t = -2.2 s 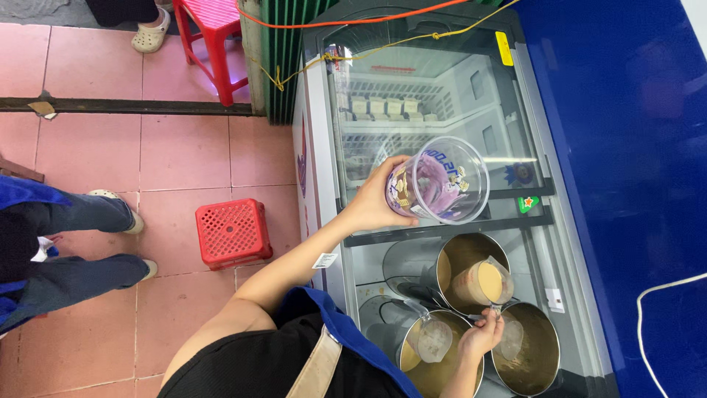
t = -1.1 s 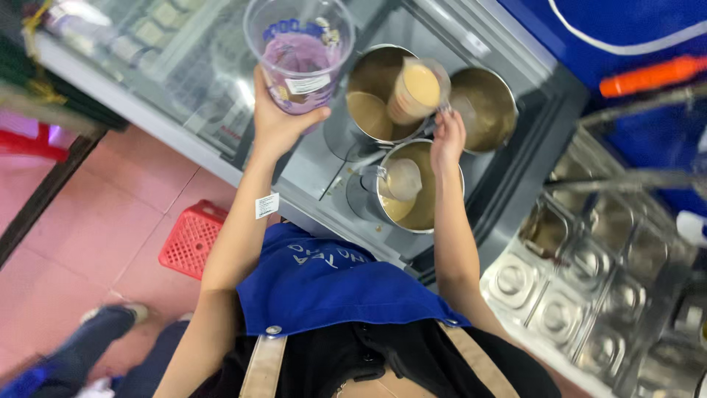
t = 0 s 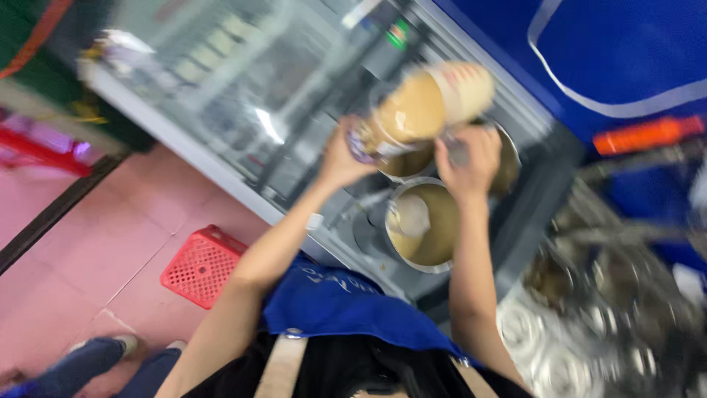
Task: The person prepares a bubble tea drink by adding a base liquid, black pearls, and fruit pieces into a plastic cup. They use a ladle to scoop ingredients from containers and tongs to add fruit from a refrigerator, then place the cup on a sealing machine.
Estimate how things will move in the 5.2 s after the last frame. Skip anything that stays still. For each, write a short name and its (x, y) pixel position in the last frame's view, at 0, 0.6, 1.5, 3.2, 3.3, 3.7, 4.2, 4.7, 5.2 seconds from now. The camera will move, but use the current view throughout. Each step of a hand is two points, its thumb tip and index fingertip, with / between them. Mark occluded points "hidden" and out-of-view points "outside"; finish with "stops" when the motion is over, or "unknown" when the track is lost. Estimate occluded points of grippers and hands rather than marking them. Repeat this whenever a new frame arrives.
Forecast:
clear plastic cup with purple swirl: (378, 133) (378, 114) (397, 103) outside outside outside outside outside outside
clear plastic measuring jug: (442, 99) (449, 94) hidden (406, 181) (406, 181) (406, 181) hidden hidden hidden
sliding glass freezer lid: (254, 88) (254, 88) (254, 88) hidden (348, 125) (422, 184) hidden hidden hidden
left hand: (379, 164)/(354, 118) (374, 154)/(352, 107) (367, 172)/(377, 103) unknown
right hand: (440, 141)/(456, 139) (460, 123)/(466, 124) (420, 181)/(430, 161) outside outside outside outside outside outside

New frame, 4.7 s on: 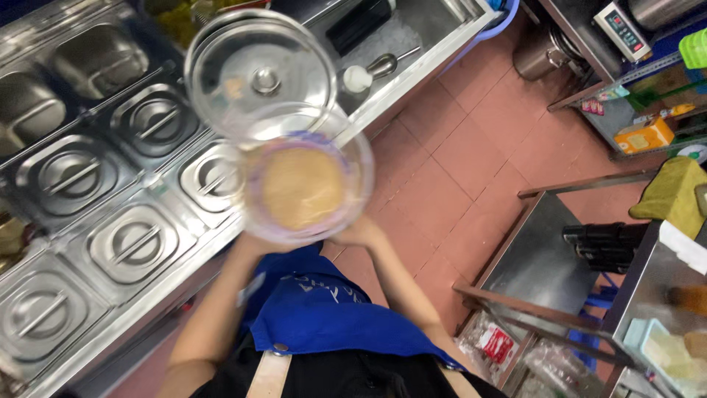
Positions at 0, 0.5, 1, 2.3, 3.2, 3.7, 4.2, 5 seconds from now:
clear plastic cup with purple swirl: (304, 179) (202, 192) (268, 149) (212, 103) (213, 107) (215, 106) (223, 100) (223, 104)
round steel pot lid: (263, 80) (255, 62) outside outside stops
red-handled ladle: hidden hidden (241, 55) (254, 21) (277, 26) (266, 26) outside outside
left hand: (321, 228)/(290, 157) (294, 197)/(215, 189) (298, 126)/(231, 151) (269, 103)/(188, 118) (271, 105)/(193, 120) (272, 101)/(196, 117) (268, 107)/(200, 119) (272, 105)/(201, 121)
right hand: (314, 228)/(311, 193) (247, 82)/(237, 57) outside (291, 44)/(273, 35) outside/(286, 5) outside/(286, 4) outside outside

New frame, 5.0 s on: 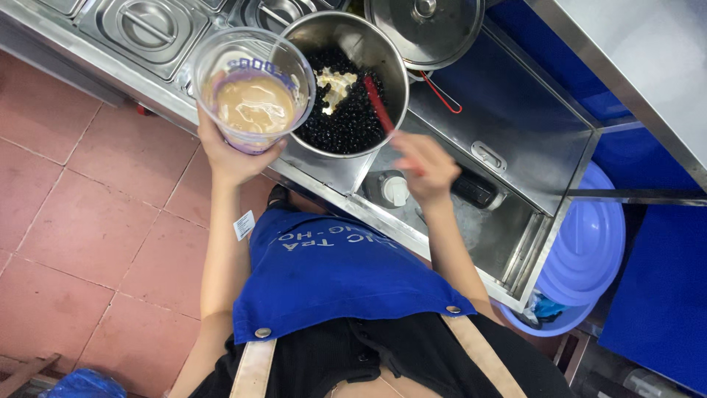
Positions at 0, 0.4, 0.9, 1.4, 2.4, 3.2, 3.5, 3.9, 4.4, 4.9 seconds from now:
clear plastic cup with purple swirl: (253, 92) (241, 99) (205, 116) (198, 136) outside outside outside outside outside outside
round steel pot lid: (425, 9) (425, 9) outside (384, 63) (387, 117) stops
red-handled ladle: (376, 102) (382, 170) stops
square steel pan lid: (147, 27) (147, 27) (147, 27) (147, 27) (147, 27) (147, 27) (147, 27) (142, 43) (79, 15) outside
left hand: (282, 138)/(220, 76) (281, 146)/(214, 84) (254, 162)/(174, 103) (258, 175)/(163, 128) outside outside outside outside outside outside
right hand: (393, 157)/(396, 137) (429, 60)/(427, 63) outside (370, 79)/(385, 42) (188, 7)/(191, 3) (137, 10)/outside (147, 18)/(154, 4) (202, 74)/(221, 82) (154, 49)/(180, 65) (202, 16)/(230, 34)

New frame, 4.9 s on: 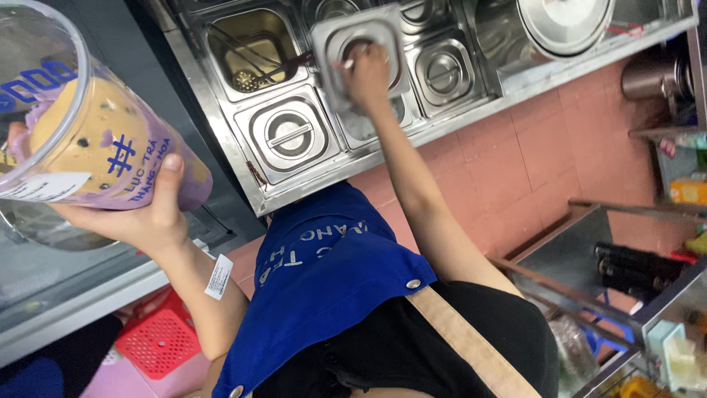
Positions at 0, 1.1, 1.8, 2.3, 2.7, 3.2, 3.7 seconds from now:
clear plastic cup with purple swirl: (88, 130) (97, 148) (110, 174) (141, 157) (171, 148) (194, 163) (239, 145)
square steel pan lid: (287, 135) outside (347, 4) stops
square steel pan lid: (359, 57) (345, 30) stops
slotted spoon with dark handle: (271, 73) (271, 73) (252, 61) (285, 119) (291, 134) (315, 116) (307, 126)
left hand: (169, 165)/(35, 171) (185, 163)/(70, 199) (211, 186)/(113, 220) (230, 171)/(130, 182) (250, 172)/(146, 168) (253, 185)/(163, 179) (267, 177)/(189, 150)
right hand: (326, 57)/(349, 49) (350, 5)/outside (254, 47)/(260, 43) (299, 128)/(293, 118) (303, 117)/(298, 118) (354, 85)/(343, 95) (411, 83)/(390, 90)

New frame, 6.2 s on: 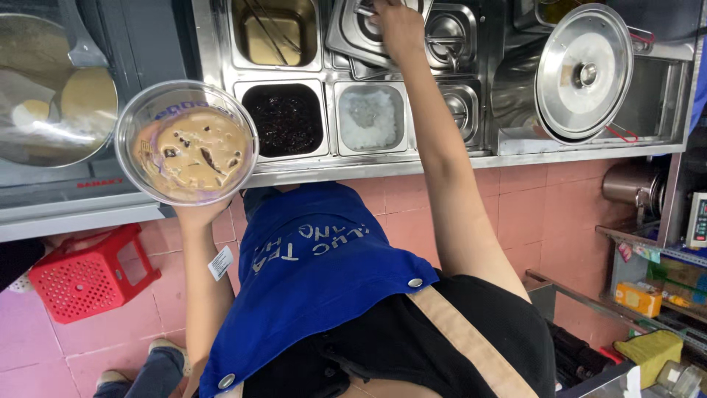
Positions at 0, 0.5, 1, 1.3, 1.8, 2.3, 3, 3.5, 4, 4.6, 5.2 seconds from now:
clear plastic cup with purple swirl: (188, 144) (200, 143) (205, 143) (210, 136) (245, 129) (256, 127) (277, 120) (326, 110) (359, 113) (401, 120) (302, 89)
square steel pan lid: (376, 24) (288, 117) (286, 135) stops
square steel pan lid: (373, 62) (373, 62) (382, 59) (371, 117) (357, 126) stops
square steel pan lid: (457, 113) (457, 113) (457, 113) (457, 113) (456, 123) (453, 122) (397, 116) (417, 133) (417, 133) (382, 123) (359, 117)
slotted spoon with dark handle: hidden (369, 125) (411, 139) (434, 146) (470, 158) (493, 152) (461, 146) (437, 142) (451, 144) (456, 155) (415, 135)
left hand: (246, 176)/(197, 133) (252, 180)/(206, 133) (256, 178)/(212, 135) (264, 174)/(225, 126) (284, 167)/(256, 120) (292, 165)/(265, 119) (305, 167)/(288, 120) (341, 158)/(326, 102) (359, 155)/(347, 90) (388, 157)/(389, 94) (321, 140)/(282, 78)
right hand: (362, 8)/outside (288, 114)/(287, 103) (366, 60)/(371, 48) (355, 122)/(359, 111) (420, 103)/(430, 103) (418, 133)/(426, 121) (388, 131)/(388, 114) (446, 142)/(449, 144) (482, 139)/(467, 147) (460, 188)/(477, 178) (358, 130)/(349, 110)

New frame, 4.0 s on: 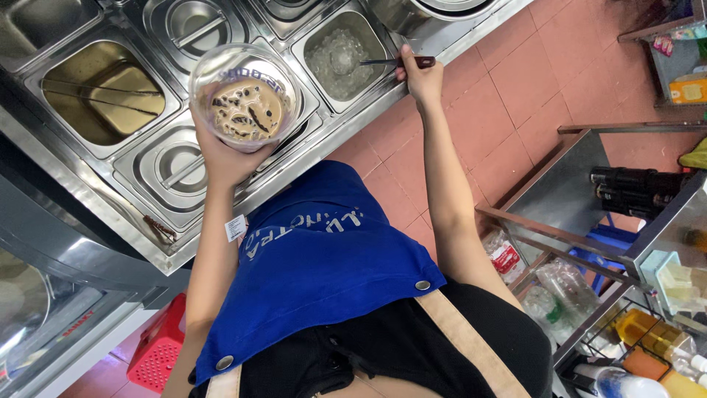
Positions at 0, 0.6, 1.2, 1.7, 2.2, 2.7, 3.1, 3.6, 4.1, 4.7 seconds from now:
clear plastic cup with purple swirl: (243, 99) (290, 78) (173, 113) (132, 129) (139, 157) (51, 205) (57, 148) (405, 59) (656, 92) outside
square steel pan lid: (289, 97) (271, 97) (260, 97) (345, 51) (335, 55) (335, 55) (335, 55) (335, 55) (335, 55) hidden
slotted spoon with dark handle: (373, 62) (337, 92) (329, 78) (399, 63) (275, 65) (105, 67) hidden hidden hidden hidden
left hand: (276, 140)/(211, 85) (305, 124)/(255, 61) (230, 149)/(145, 116) (203, 159)/(113, 135) (202, 175)/(105, 159) (139, 209)/(23, 207) (152, 193)/(16, 160) (429, 138)/(386, 43) (653, 155)/(691, 61) outside
right hand: (400, 35)/(393, 53) (364, 125)/(376, 102) (270, 110)/(248, 97) (323, 57)/(328, 44) (235, 6)/outside (94, 44)/(93, 16) (186, 95)/(181, 65) (336, 155)/(378, 102) (526, 130)/(576, 112) (651, 104)/(687, 105)

